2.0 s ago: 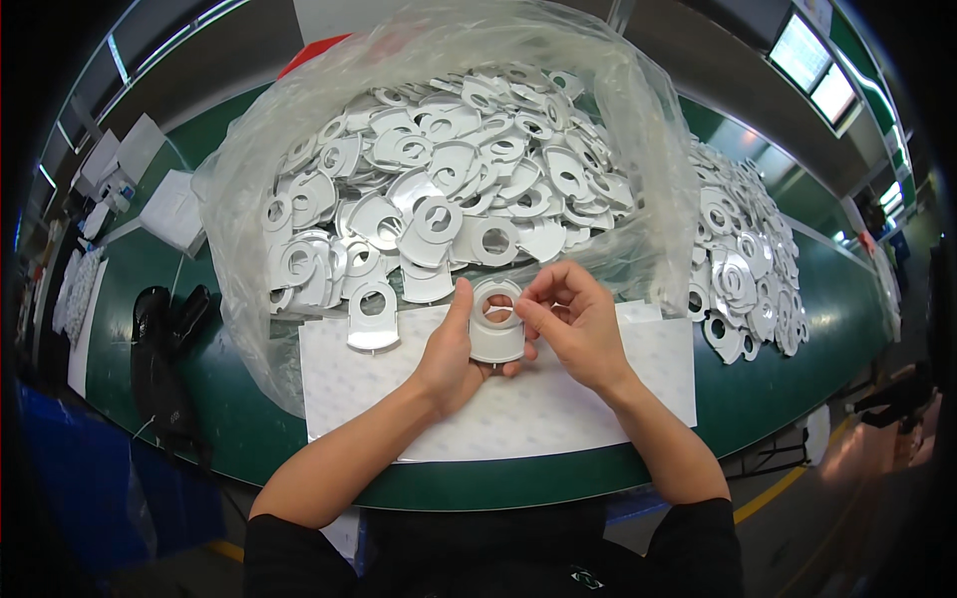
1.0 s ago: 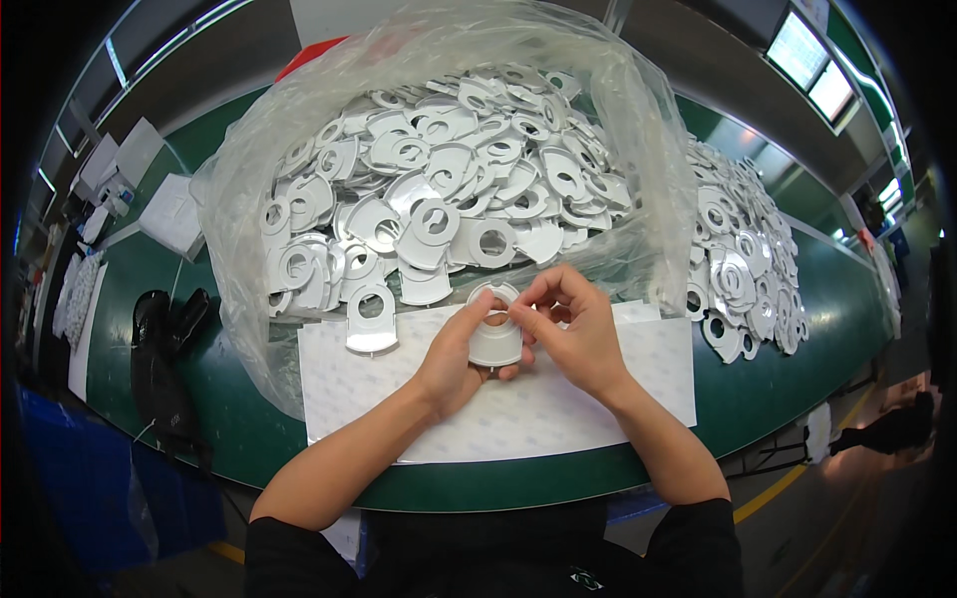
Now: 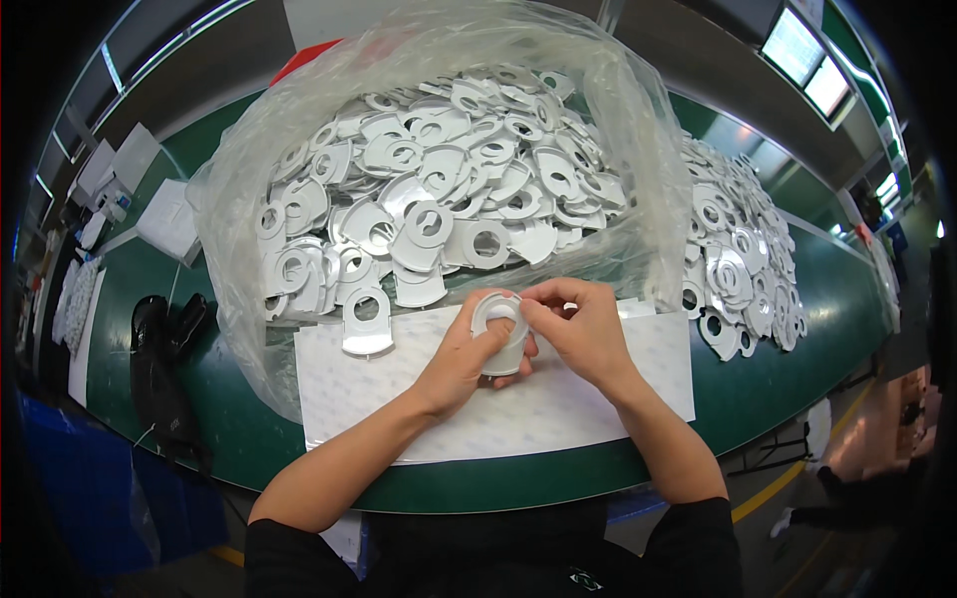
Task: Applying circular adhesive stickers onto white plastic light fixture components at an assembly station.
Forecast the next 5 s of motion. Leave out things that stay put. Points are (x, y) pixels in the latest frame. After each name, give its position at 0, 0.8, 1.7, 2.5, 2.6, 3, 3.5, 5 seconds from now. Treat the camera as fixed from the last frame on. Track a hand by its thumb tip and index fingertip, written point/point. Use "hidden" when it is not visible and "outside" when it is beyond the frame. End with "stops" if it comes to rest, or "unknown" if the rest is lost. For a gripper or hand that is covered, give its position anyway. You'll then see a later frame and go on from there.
white plastic fixture plate: (366, 323) (366, 323) (369, 312) (474, 316) (490, 324) (490, 318) (491, 323) (489, 327)
left hand: (510, 324)/(515, 300) (463, 280)/(523, 295) (394, 323)/(348, 280) (489, 308)/(496, 295) (494, 299)/(512, 299) (450, 275)/(513, 296) (453, 277)/(518, 302) (497, 318)/(506, 318)
right hand: (526, 306)/(521, 305) (505, 337)/(549, 324) (713, 211)/(701, 201) (509, 444)/(502, 421) (509, 444)/(503, 422) (516, 460)/(523, 454) (533, 307)/(535, 306) (511, 317)/(516, 320)

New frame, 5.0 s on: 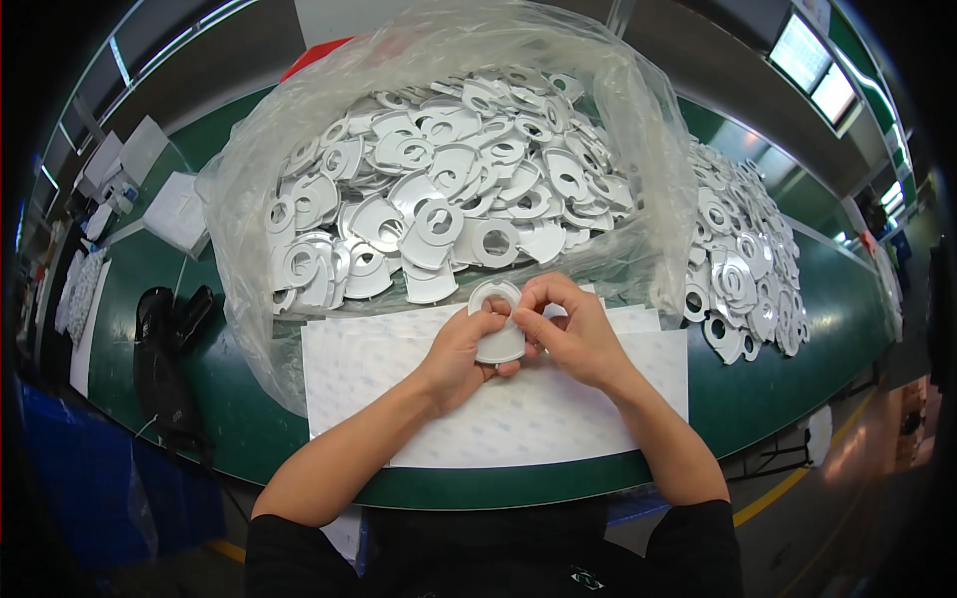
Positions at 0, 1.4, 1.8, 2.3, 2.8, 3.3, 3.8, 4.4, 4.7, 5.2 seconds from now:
white plastic fixture plate: (496, 324) (515, 342) (508, 341) (509, 343) (548, 295) hidden hidden hidden hidden hidden
white plastic fixture plate: (434, 233) (434, 233) (434, 233) (434, 233) (434, 233) (434, 232) (477, 286) (494, 306) (497, 313) (496, 314)
translucent ring sticker: (495, 305) (520, 324) (513, 323) (514, 327) (558, 276) hidden hidden hidden hidden hidden
translucent ring sticker: hidden hidden hidden hidden hidden hidden hidden (516, 318) (521, 286) (497, 296)
left hand: (504, 317)/(513, 316) (471, 281)/(530, 297) (465, 272)/(529, 301) (475, 269)/(541, 311) (451, 247)/(522, 269) (443, 261)/(418, 210) (439, 267)/(485, 264) (454, 268)/(509, 283) (498, 286)/(518, 299) (457, 271)/(522, 297)
right hand: (518, 316)/(524, 319) (510, 327)/(552, 330) (530, 333)/(550, 328) (532, 301)/(549, 320) (596, 263)/(588, 271) (515, 359)/(508, 331) (494, 423)/(485, 390) (544, 331)/(553, 311) (549, 288)/(560, 271) (521, 299)/(531, 280)

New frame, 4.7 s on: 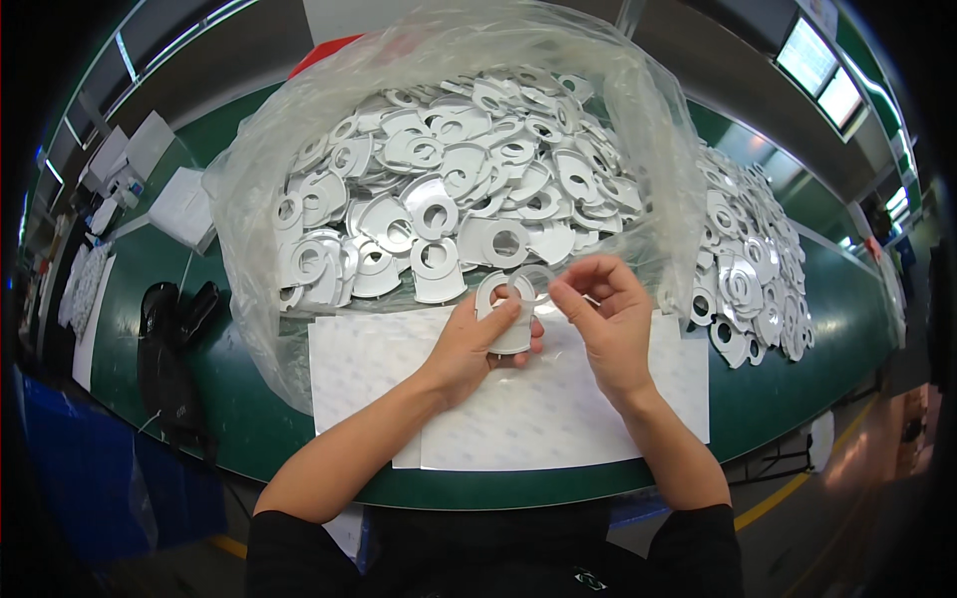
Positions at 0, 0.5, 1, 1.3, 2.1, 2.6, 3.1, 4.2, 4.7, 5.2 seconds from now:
white plastic fixture plate: (505, 314) (504, 315) (503, 315) (503, 315) (502, 317) (509, 323) (520, 337) (512, 333) hidden hidden
white plastic fixture plate: (437, 271) (437, 271) (437, 271) (437, 271) (437, 271) (437, 271) (437, 271) (437, 271) (437, 271) (417, 264)
translucent ring sticker: (529, 287) (506, 297) (505, 297) (505, 298) (501, 298) (510, 305) (525, 319) (519, 317) hidden hidden
left hand: (506, 286)/(526, 300) (465, 271)/(530, 298) (466, 270)/(531, 299) (466, 271)/(531, 299) (506, 307)/(520, 292) (517, 313)/(527, 292) (499, 288)/(535, 294) (474, 263)/(538, 296) (458, 265)/(426, 244) (431, 285)/(403, 223)
right hand: (557, 289)/(569, 273) (529, 300)/(539, 281) (528, 301)/(537, 282) (528, 299)/(537, 283) (544, 318)/(541, 289) (542, 302)/(534, 295) (535, 302)/(552, 314) (541, 305)/(554, 312) (722, 220)/(711, 204) (500, 450)/(498, 427)

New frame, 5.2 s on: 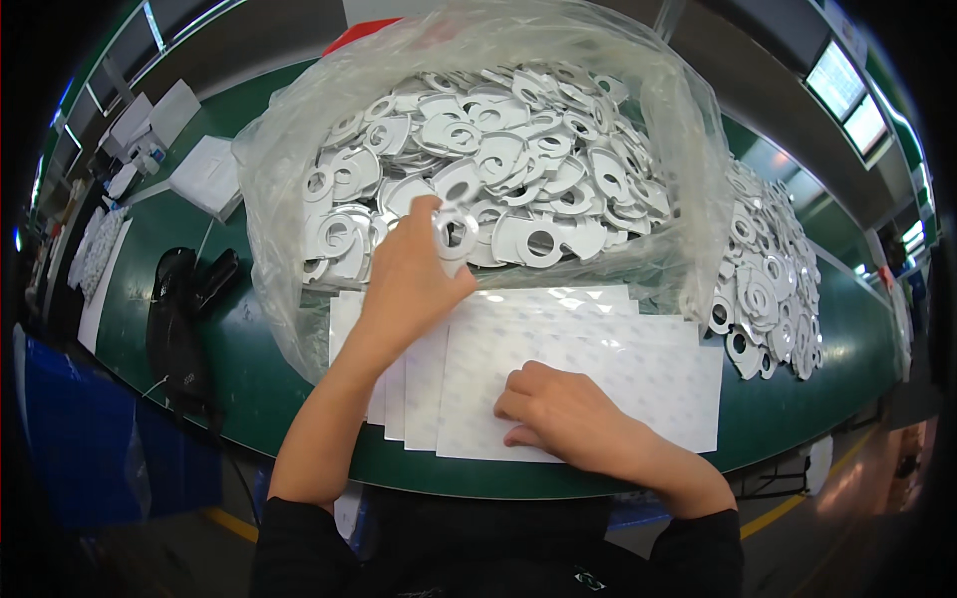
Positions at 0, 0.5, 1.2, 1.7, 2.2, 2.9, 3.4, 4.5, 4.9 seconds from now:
white plastic fixture plate: (455, 244) (537, 302) (543, 307) (539, 309) (540, 309) (538, 309) (542, 311) (547, 323) (547, 326)
translucent ring sticker: hidden hidden (571, 282) (541, 291) (542, 290) (539, 292) (544, 292) (548, 305) (550, 310)
left hand: (460, 269)/(437, 205) (507, 267)/(557, 281) (510, 267)/(565, 292) (504, 268)/(559, 296) (504, 266)/(559, 298) (500, 266)/(553, 298) (504, 268)/(561, 293) (512, 269)/(560, 314) (516, 267)/(563, 322)
right hand: (516, 440)/(515, 416) (511, 441)/(517, 425) (595, 292)/(595, 293) (565, 298)/(562, 304) (562, 299)/(561, 305) (561, 304)/(568, 302) (571, 294)/(564, 289) (563, 318)/(592, 312) (570, 299)/(586, 317)

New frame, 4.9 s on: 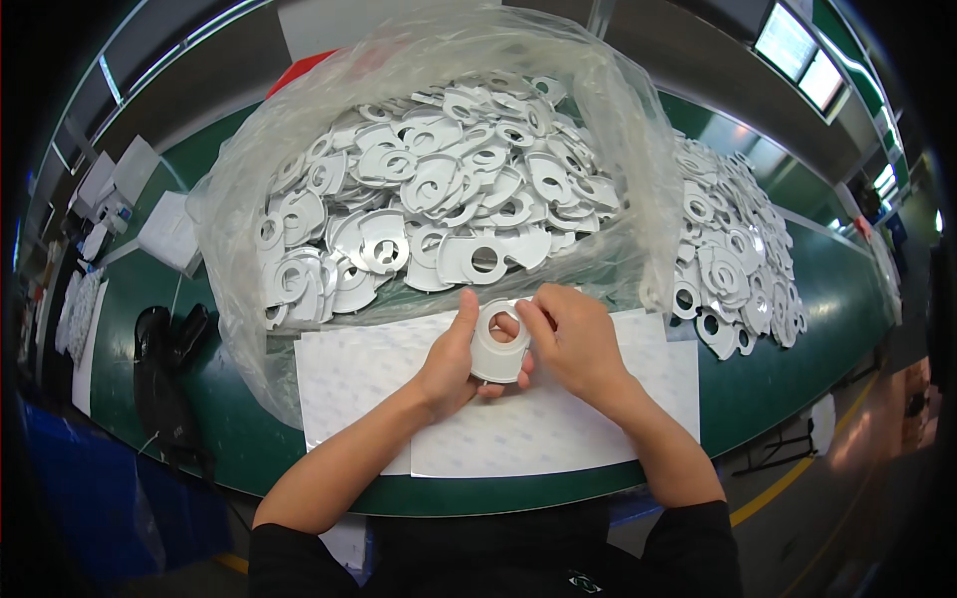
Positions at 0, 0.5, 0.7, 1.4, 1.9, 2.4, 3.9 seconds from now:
white plastic fixture plate: (501, 341) (685, 176) hidden hidden hidden hidden hidden
white plastic fixture plate: (426, 257) (436, 267) (440, 272) (454, 286) (456, 296) (487, 325) (483, 326)
left hand: (463, 287)/(519, 334) (456, 278)/(459, 253) (464, 295)/(467, 261) (405, 256)/(449, 268) (409, 269)/(458, 284) (444, 282)/(509, 302) (435, 284)/(501, 309)
right hand: (522, 311)/(543, 325) (698, 213)/(677, 216) (670, 219)/(655, 207) (500, 384)/(488, 353) (507, 414)/(512, 406) (525, 302)/(526, 307) (507, 313)/(516, 306)

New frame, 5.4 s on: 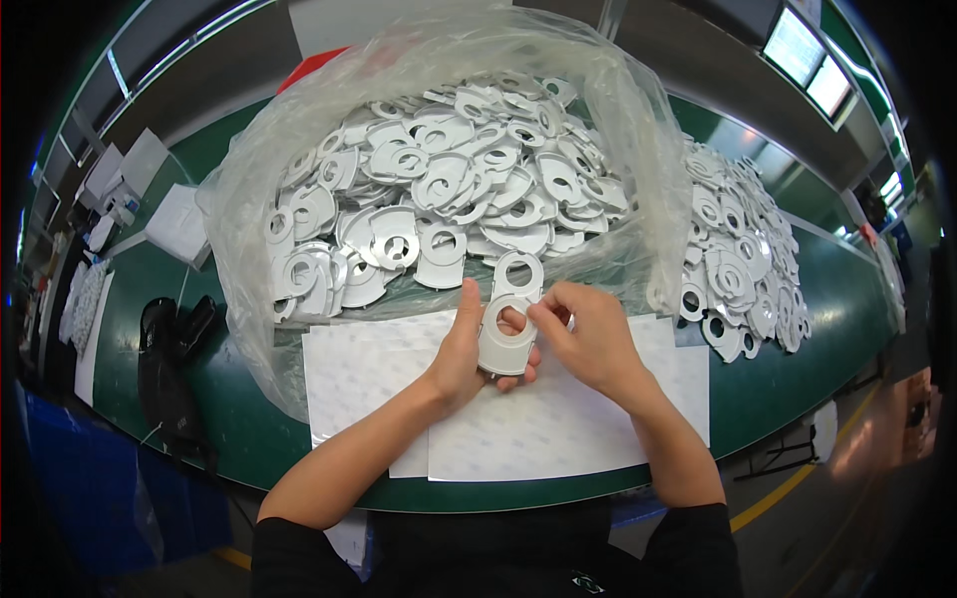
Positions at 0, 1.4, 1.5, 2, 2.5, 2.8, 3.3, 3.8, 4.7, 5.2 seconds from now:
white plastic fixture plate: (517, 278) (490, 308) (492, 308) (498, 314) (496, 317) (496, 318) (497, 318) (495, 319) (493, 321) (502, 326)
left hand: (458, 275)/(526, 327) (484, 289)/(499, 278) (476, 283)/(508, 281) (456, 279)/(513, 290) (461, 281)/(517, 298) stops
right hand: (532, 315)/(547, 319) (479, 439)/(468, 409) (483, 446)/(476, 417) (520, 369)/(529, 345) (522, 300)/(530, 285) (522, 298)/(529, 285) (521, 299)/(531, 293) (520, 299)/(531, 294) (528, 309)/(528, 293) (531, 298)/(527, 293)

